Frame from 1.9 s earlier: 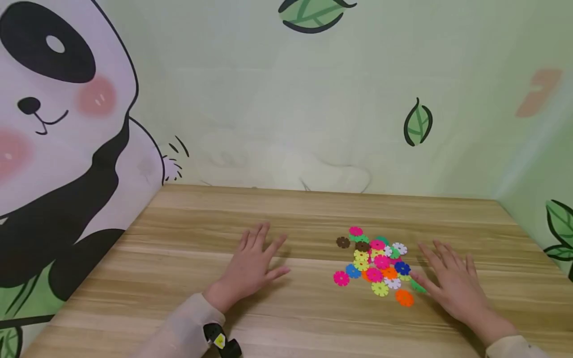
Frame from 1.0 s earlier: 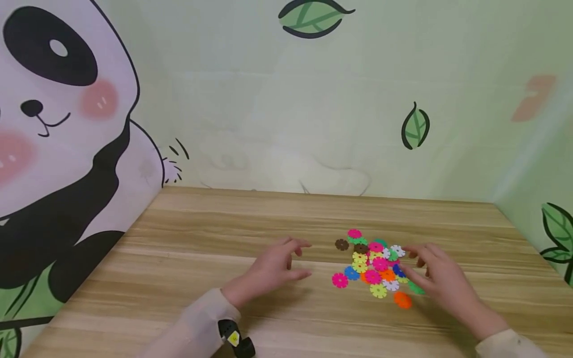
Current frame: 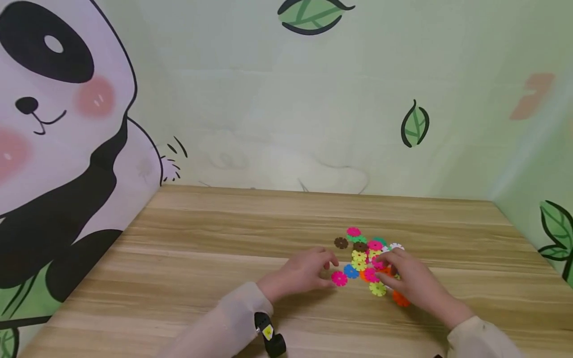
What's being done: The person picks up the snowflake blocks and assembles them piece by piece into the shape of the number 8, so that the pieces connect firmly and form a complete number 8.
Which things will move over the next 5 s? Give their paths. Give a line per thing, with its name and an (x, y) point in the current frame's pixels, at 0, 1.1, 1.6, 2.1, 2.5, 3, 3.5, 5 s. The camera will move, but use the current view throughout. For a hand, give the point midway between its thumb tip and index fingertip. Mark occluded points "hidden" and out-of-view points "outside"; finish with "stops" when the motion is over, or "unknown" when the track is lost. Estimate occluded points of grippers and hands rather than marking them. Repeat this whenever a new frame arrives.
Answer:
pink snowflake block: (339, 278) (340, 277) (338, 280) (338, 277) (337, 275) (339, 270) stops
yellow snowflake block: (378, 288) (377, 287) (378, 286) (378, 285) (377, 284) (375, 280) (366, 266) (351, 269)
left hand: (329, 268) (334, 272) (331, 274) (331, 271) (333, 267) (334, 265) (336, 260) (340, 260)
right hand: (365, 263) (369, 281) (368, 280) (368, 277) (368, 277) (366, 274) (356, 266) (344, 271)

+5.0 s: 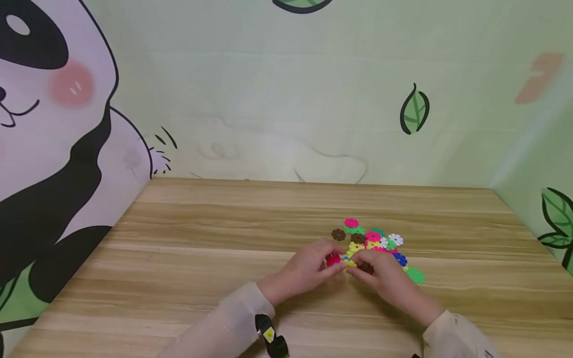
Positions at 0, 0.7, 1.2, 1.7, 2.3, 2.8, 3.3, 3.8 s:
yellow snowflake block: (348, 263) (342, 264) (341, 265) (341, 264) (344, 264) (344, 262) (345, 263) (334, 257)
pink snowflake block: (367, 266) (367, 266) (366, 264) (369, 264) (360, 264) (357, 267) (356, 266) (348, 261)
right hand: (341, 264) (354, 255) (358, 257) (359, 258) (352, 253) (347, 255) (345, 255) (337, 248)

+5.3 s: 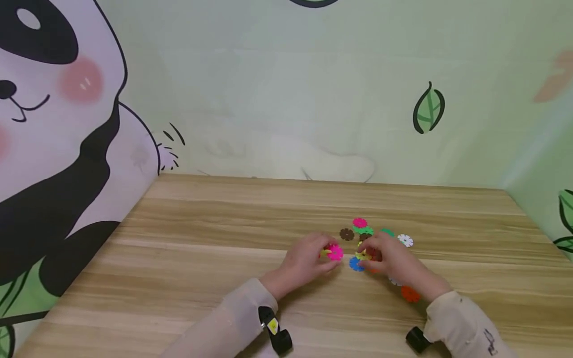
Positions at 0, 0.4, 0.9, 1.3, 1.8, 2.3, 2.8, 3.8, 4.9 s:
pink snowflake block: hidden hidden hidden hidden (321, 258) (323, 259) (323, 269) (322, 288) (319, 286)
yellow snowflake block: (326, 252) (326, 252) (327, 252) (327, 252) (326, 254) (327, 253) (329, 253) (324, 278) hidden
pink snowflake block: (335, 253) (335, 252) (336, 253) (336, 254) (337, 254) (337, 254) (337, 251) (327, 258) (324, 258)
light blue snowflake block: (356, 264) (356, 263) (358, 263) (360, 264) (352, 258) (348, 257) (348, 252) (339, 255) (338, 254)
right hand: (350, 253) (346, 257) (348, 257) (350, 258) (346, 252) (341, 253) (340, 248) (349, 243) (366, 260)

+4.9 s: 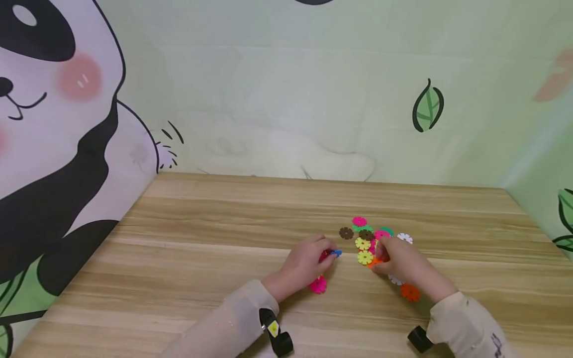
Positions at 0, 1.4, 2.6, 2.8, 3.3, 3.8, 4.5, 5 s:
pink snowflake block: (318, 285) (320, 287) (323, 292) (322, 295) (321, 300) (318, 297) stops
yellow snowflake block: hidden (324, 276) (324, 282) (322, 286) (321, 286) (319, 285) stops
light blue snowflake block: (337, 253) (340, 254) (338, 257) (336, 262) (332, 262) (327, 260) stops
orange snowflake block: (375, 263) (361, 252) (348, 254) (344, 256) (340, 257) (336, 254) stops
yellow snowflake block: (365, 258) (365, 258) (365, 258) (365, 258) (365, 258) (361, 261) (360, 259) (351, 259)
right hand: (365, 259) (351, 241) (341, 245) (340, 243) (338, 246) (352, 255) (354, 252) (346, 253)

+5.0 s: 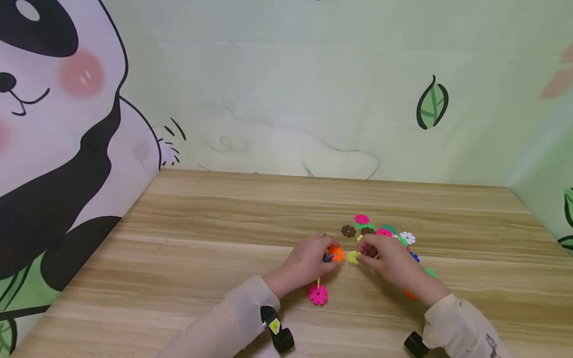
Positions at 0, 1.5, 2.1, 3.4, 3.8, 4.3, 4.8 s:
pink snowflake block: hidden (325, 275) (328, 277) (318, 280) stops
orange snowflake block: (337, 254) (336, 253) (335, 253) (329, 253) stops
yellow snowflake block: (354, 257) (347, 252) (346, 250) (339, 252) stops
white snowflake block: (396, 240) (396, 240) (396, 240) hidden (394, 237) (396, 233) (373, 240)
right hand: (349, 251) (342, 247) (341, 244) (378, 230) (382, 236) (387, 227) (365, 232)

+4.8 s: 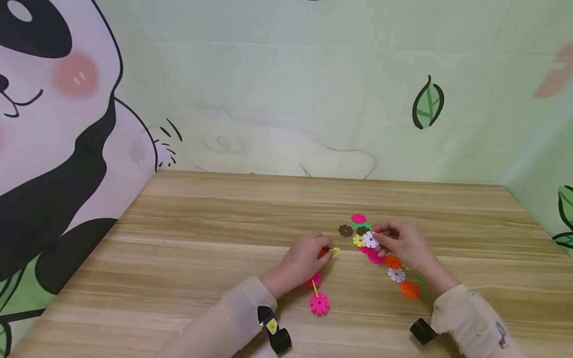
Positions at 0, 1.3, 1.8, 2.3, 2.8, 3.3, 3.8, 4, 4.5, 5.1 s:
pink snowflake block: (320, 304) (318, 307) (321, 309) (315, 311) (318, 307) (327, 307) (325, 311) (325, 312) (324, 314) (327, 320)
yellow snowflake block: (315, 289) (314, 292) (317, 293) (309, 295) (310, 294) (317, 295) (315, 299) (316, 299) (315, 300) (318, 306)
pink snowflake block: (313, 280) (317, 282) (316, 284) (309, 287) (305, 286) (308, 286) (307, 289) (307, 289) (308, 290) (310, 295)
yellow snowflake block: (336, 252) (340, 252) (339, 253) (330, 257) (322, 251) (319, 249) (321, 254) stops
white snowflake block: (371, 240) (349, 253) (348, 255) (342, 256) (331, 248) (327, 246) (328, 252) (330, 252) stops
pink snowflake block: (376, 258) (376, 258) (376, 258) (376, 258) (376, 258) (374, 254) (372, 252) (362, 246) (342, 253) (340, 255)
left hand: (328, 247) (332, 248) (332, 249) (339, 248) (327, 244) (325, 242) (326, 247) stops
right hand: (362, 231) (342, 244) (340, 243) (336, 241) (353, 235) (364, 251) (363, 244) (356, 243) (339, 248) (337, 250)

